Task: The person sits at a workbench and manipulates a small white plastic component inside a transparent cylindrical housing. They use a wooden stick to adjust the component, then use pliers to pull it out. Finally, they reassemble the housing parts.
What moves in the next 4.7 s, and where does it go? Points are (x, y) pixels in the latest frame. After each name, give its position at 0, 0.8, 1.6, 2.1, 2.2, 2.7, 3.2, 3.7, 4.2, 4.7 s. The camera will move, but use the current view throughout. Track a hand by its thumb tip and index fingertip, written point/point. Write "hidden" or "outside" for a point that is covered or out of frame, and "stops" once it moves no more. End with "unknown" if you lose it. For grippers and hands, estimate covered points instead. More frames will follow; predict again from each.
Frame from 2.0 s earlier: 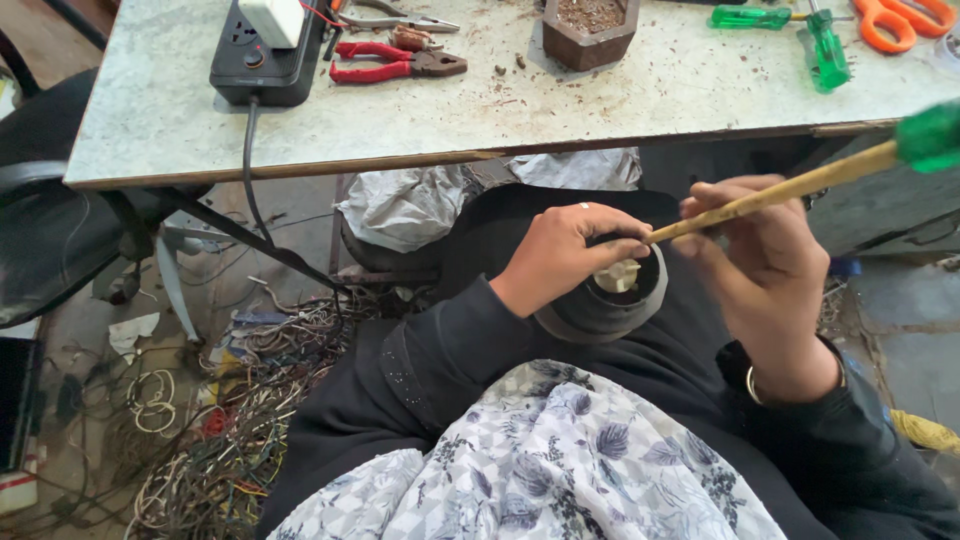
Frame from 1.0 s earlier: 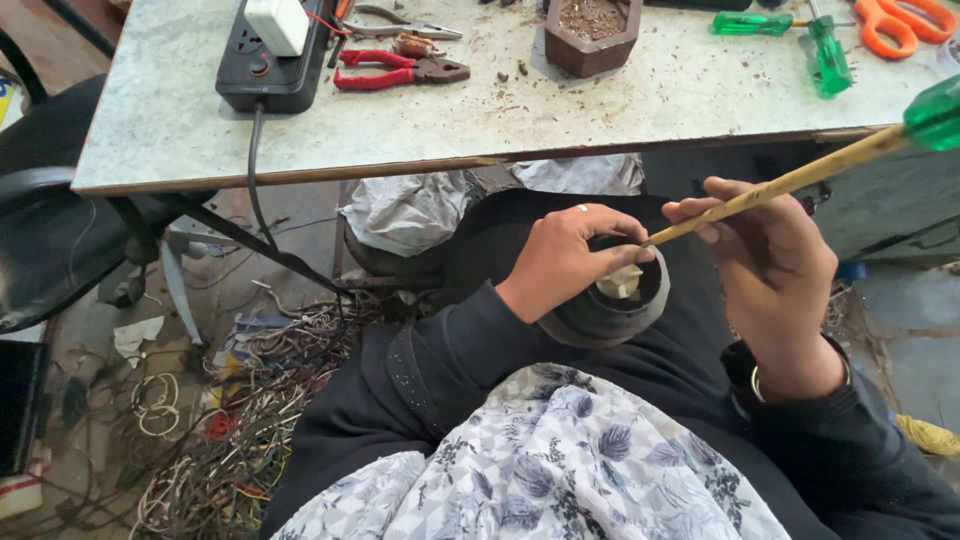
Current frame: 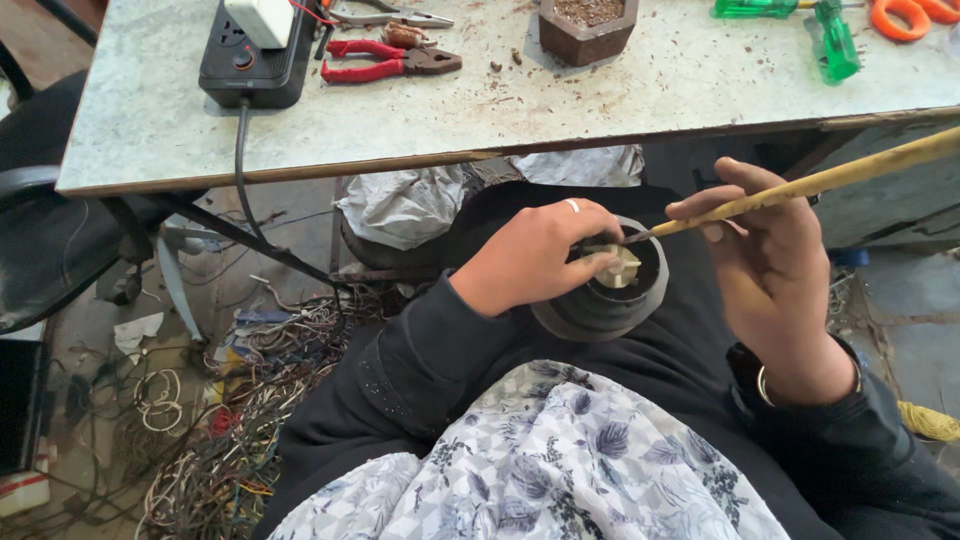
long screwdriver with yellow shaft and green handle: (822, 181) (814, 222) (821, 226) (820, 228) (817, 230) (814, 236) (811, 243) (810, 247) (809, 254) (813, 258)
left hand: (614, 263)/(611, 244) (615, 251)/(638, 227) (614, 285)/(617, 243) (620, 291)/(625, 245) (620, 295)/(625, 250) stops
right hand: (709, 226)/(728, 169) (705, 244)/(717, 165) (779, 222)/(814, 197) (746, 231)/(786, 206) (740, 229)/(781, 207) (720, 235)/(771, 220) (720, 240)/(768, 231) (713, 248)/(761, 236) (715, 245)/(763, 237) (705, 257)/(748, 235)

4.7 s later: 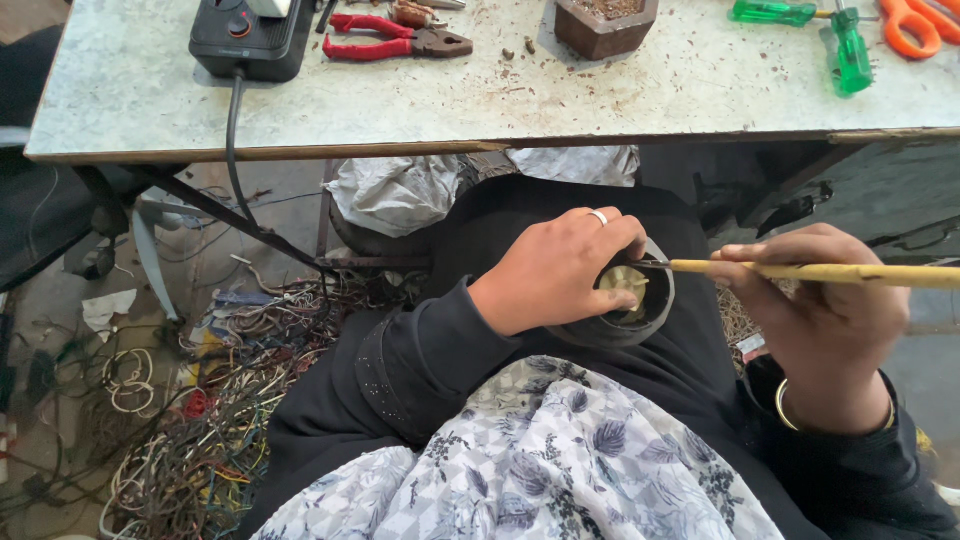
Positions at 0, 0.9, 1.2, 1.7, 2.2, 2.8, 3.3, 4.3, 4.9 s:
long screwdriver with yellow shaft and green handle: (833, 273) (839, 208) (839, 202) (834, 204) (841, 184) (843, 208) (840, 221) (845, 193) (893, 232)
left hand: (634, 302)/(631, 253) (644, 261)/(663, 245) (649, 256)/(661, 247) (651, 260)/(653, 241) (646, 257)/(662, 246) (649, 261)/(657, 243) (640, 254)/(655, 241) (622, 255)/(624, 254) (640, 223)/(639, 223)
right hand: (722, 266)/(768, 246) (725, 245)/(718, 212) (699, 244)/(714, 206) (703, 249)/(712, 209) (721, 249)/(714, 191) (722, 249)/(733, 196) (731, 244)/(745, 196) (749, 214)/(774, 216) (883, 221)/(911, 220)

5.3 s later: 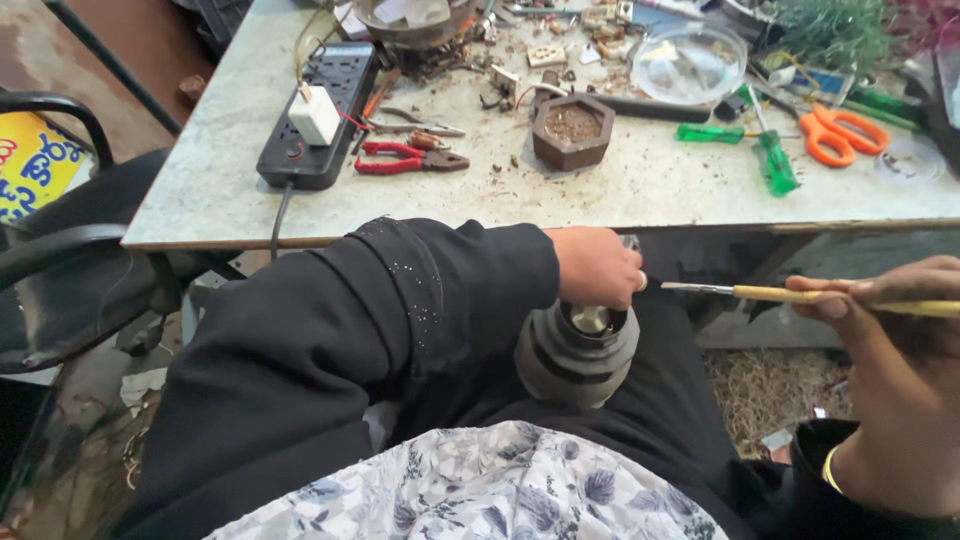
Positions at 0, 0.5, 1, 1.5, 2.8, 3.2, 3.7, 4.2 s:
long screwdriver with yellow shaft and green handle: (840, 301) (859, 300) (831, 309) (800, 296) (824, 285) (690, 170) (716, 156) (716, 156)
left hand: (605, 296)/(601, 296) (581, 287)/(586, 290) (580, 271)/(574, 259) (489, 166)/(481, 162) (482, 155)/(475, 148) (478, 155)/(486, 140) (529, 160)/(531, 157) (603, 261)/(607, 255)
right hand: (829, 293)/(862, 307) (845, 289)/(879, 303) (800, 288)/(830, 298) (797, 285)/(812, 293) (788, 286)/(802, 272) (715, 220)/(723, 202) (628, 222)/(637, 188) (619, 272)/(622, 254)

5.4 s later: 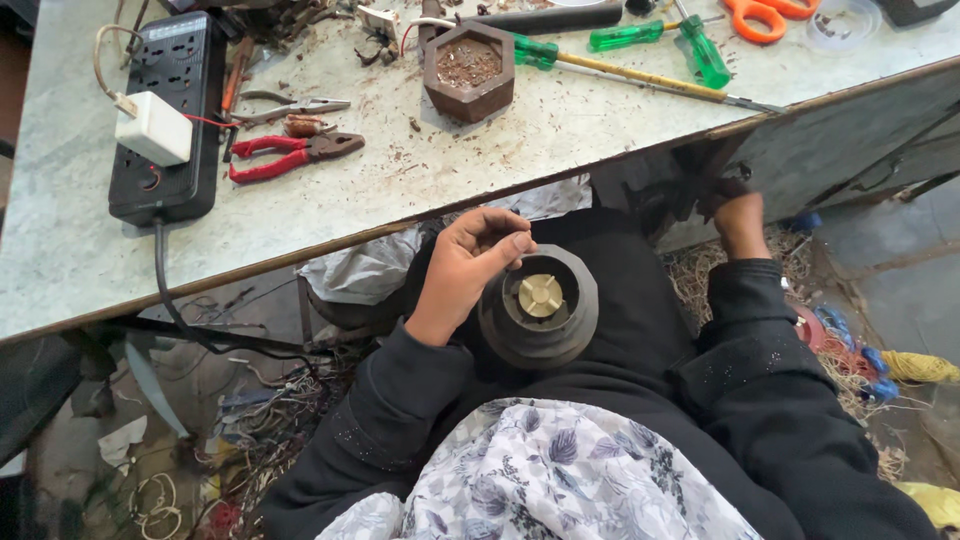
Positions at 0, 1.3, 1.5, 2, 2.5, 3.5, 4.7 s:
left hand: (519, 238)/(524, 227) (536, 245)/(535, 222) (532, 242)/(534, 233) (520, 241)/(526, 229) (543, 319)/(531, 270) (538, 334)/(505, 312) (530, 311)/(512, 299)
right hand: (697, 184)/(698, 169) (540, 255)/(545, 232) (572, 224)/(574, 210) (608, 203)/(605, 196) (592, 224)/(586, 213) (549, 264)/(540, 248) unknown

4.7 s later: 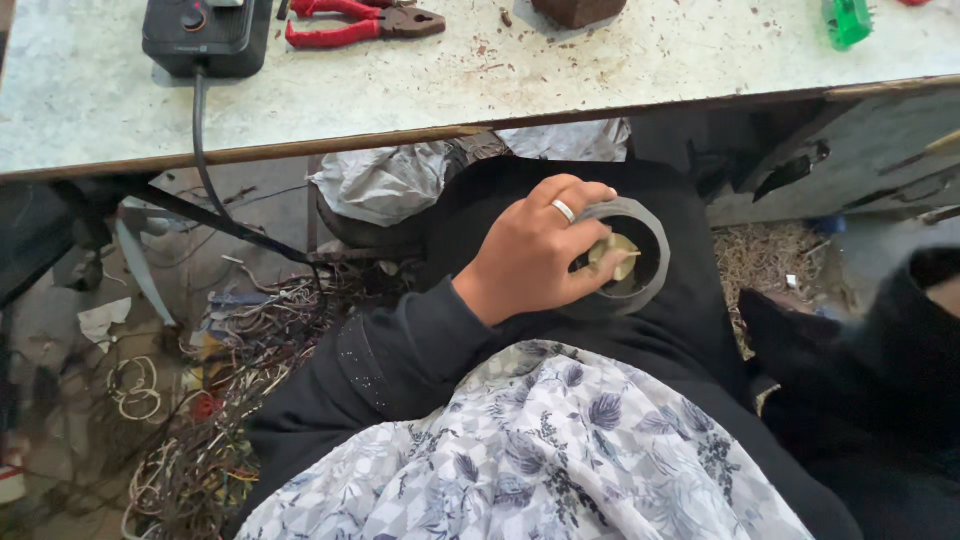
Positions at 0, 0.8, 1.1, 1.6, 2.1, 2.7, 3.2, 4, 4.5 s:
long screwdriver with yellow shaft and green handle: hidden (843, 360) (850, 334) (844, 306) (844, 317) (818, 337) (890, 288) (802, 281) (753, 277)
transparent mixer jar with dark base: (612, 258) (609, 245) (615, 242) (610, 251) (608, 246) (604, 246) (648, 255) (590, 234) (590, 241)
left hand: (618, 255)/(599, 239) (619, 289)/(618, 183) (625, 292)/(623, 189) (626, 301)/(624, 204) (621, 289)/(625, 204) (626, 295)/(638, 209) (634, 298)/(642, 197) (530, 207)/(523, 166) (525, 226)/(521, 176)

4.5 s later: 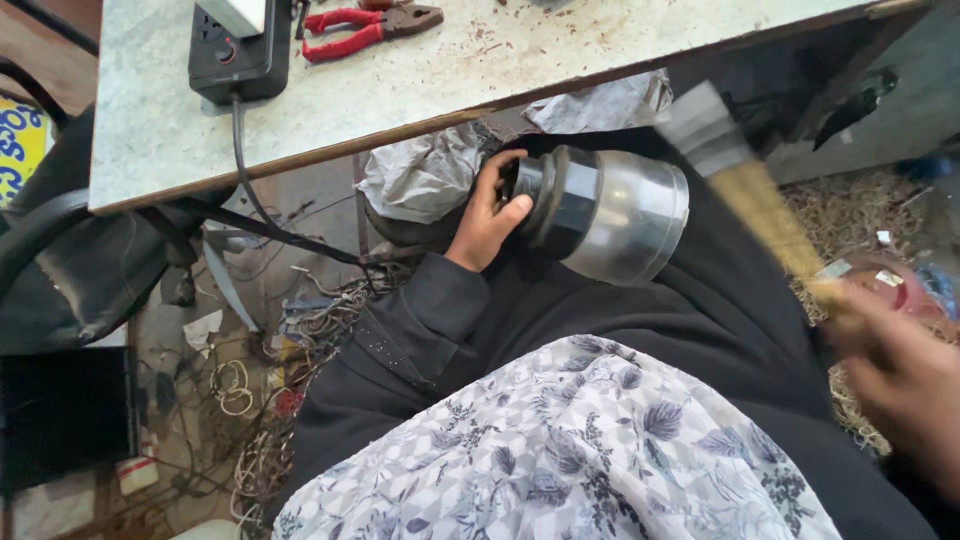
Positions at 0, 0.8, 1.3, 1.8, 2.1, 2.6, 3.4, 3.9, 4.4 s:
long screwdriver with yellow shaft and green handle: (780, 233) outside outside stops
transparent mixer jar with dark base: (597, 213) (607, 228) (614, 210) (649, 161) (709, 207) outside outside outside outside
left hand: (528, 205)/(522, 154) (542, 252)/(522, 179) (533, 248)/(513, 174) (559, 249)/(525, 164) (626, 282)/(657, 164) (546, 30)/(533, 30) outside outside outside
right hand: (840, 332)/(833, 304) (826, 27)/(829, 4) (784, 64)/(792, 34) (767, 189)/(752, 94) (741, 268)/(677, 210) outside outside outside outside

